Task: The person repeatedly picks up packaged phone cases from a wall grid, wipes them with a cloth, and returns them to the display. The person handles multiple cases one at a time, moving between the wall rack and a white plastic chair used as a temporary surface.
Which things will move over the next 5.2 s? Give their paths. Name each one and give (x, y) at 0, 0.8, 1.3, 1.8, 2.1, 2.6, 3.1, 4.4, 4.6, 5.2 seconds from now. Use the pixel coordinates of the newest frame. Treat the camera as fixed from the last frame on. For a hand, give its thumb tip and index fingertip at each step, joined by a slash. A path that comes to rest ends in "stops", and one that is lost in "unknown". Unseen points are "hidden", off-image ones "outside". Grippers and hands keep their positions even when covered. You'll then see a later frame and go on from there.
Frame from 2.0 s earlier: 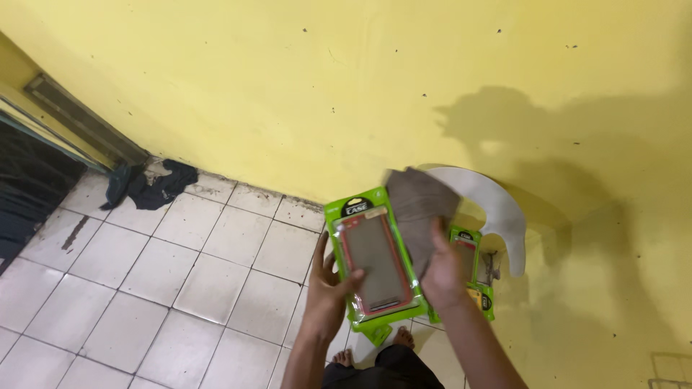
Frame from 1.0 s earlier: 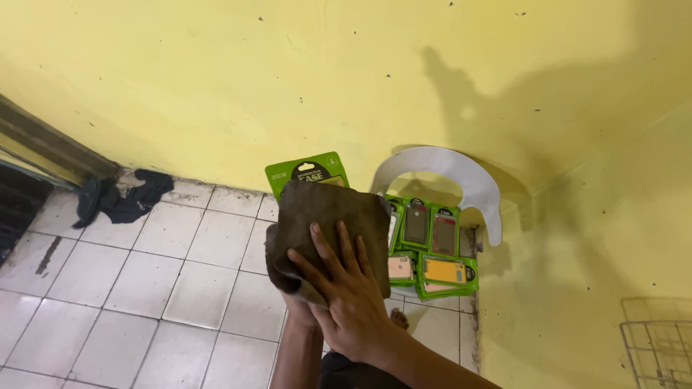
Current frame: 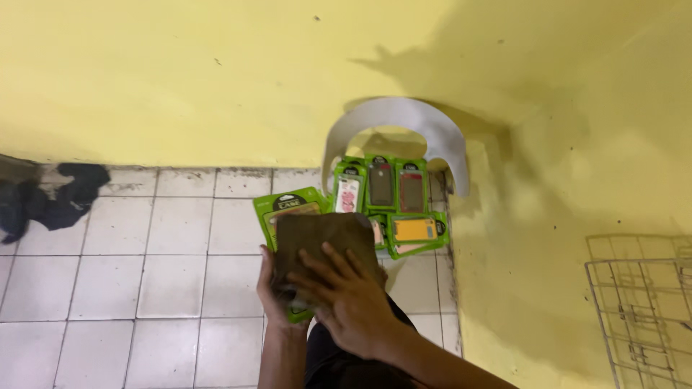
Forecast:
gray-brown wiping cloth: (324, 254) (383, 222) (383, 211) stops
red-edged smoky phone case in green package: (302, 246) (358, 245) (367, 234) (286, 229) (170, 250) (33, 283) outside hidden hidden hidden
left hand: (260, 250)/(295, 226) (351, 238)/(344, 232) (360, 232)/(355, 221) (268, 231)/(267, 220) (123, 268)/(121, 253) outside outside unknown
right hand: (316, 305)/(300, 275) (393, 221)/(400, 210) (398, 200)/(386, 205) (301, 194)/(296, 192) (172, 223)/(175, 223) outside outside unknown

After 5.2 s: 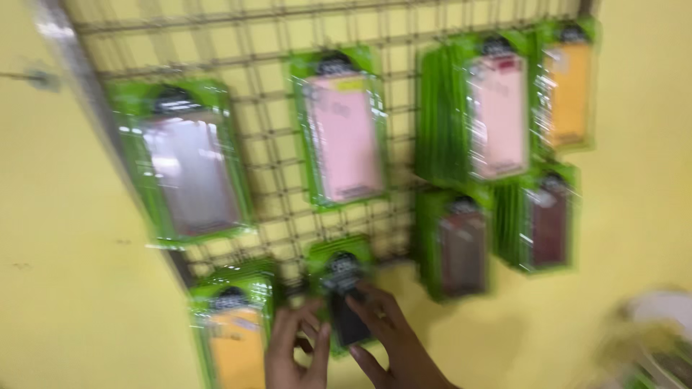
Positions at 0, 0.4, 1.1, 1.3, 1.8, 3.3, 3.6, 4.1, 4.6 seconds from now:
left hand: (325, 330)/(319, 302) outside outside outside outside outside/(681, 378) outside outside outside
right hand: (352, 351)/(347, 300) outside outside outside outside outside outside outside outside

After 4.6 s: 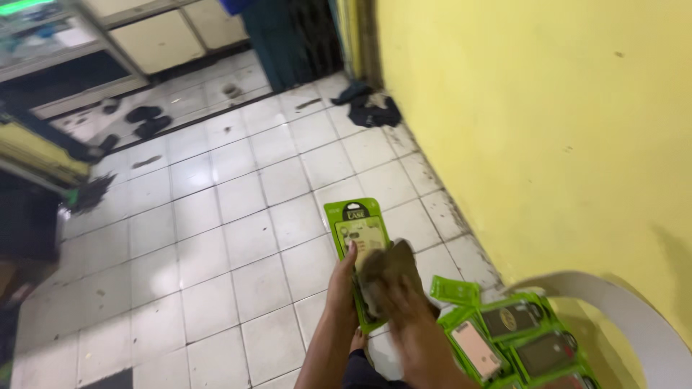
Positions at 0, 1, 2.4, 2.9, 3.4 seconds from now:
gray-brown wiping cloth: (391, 279) (428, 275) (511, 355) (529, 364) (529, 364)
white phone case with pink print in green package: (361, 259) (400, 271) (462, 342) (455, 323) (403, 268)
left hand: (343, 243)/(366, 241) (364, 246)/(354, 220) (462, 334)/(459, 297) (454, 319)/(453, 278) (393, 263)/(394, 222)
right hand: (387, 322)/(377, 285) (435, 299)/(401, 284) (523, 367)/(523, 366) (507, 368)/(504, 363) (423, 250)/(419, 252)

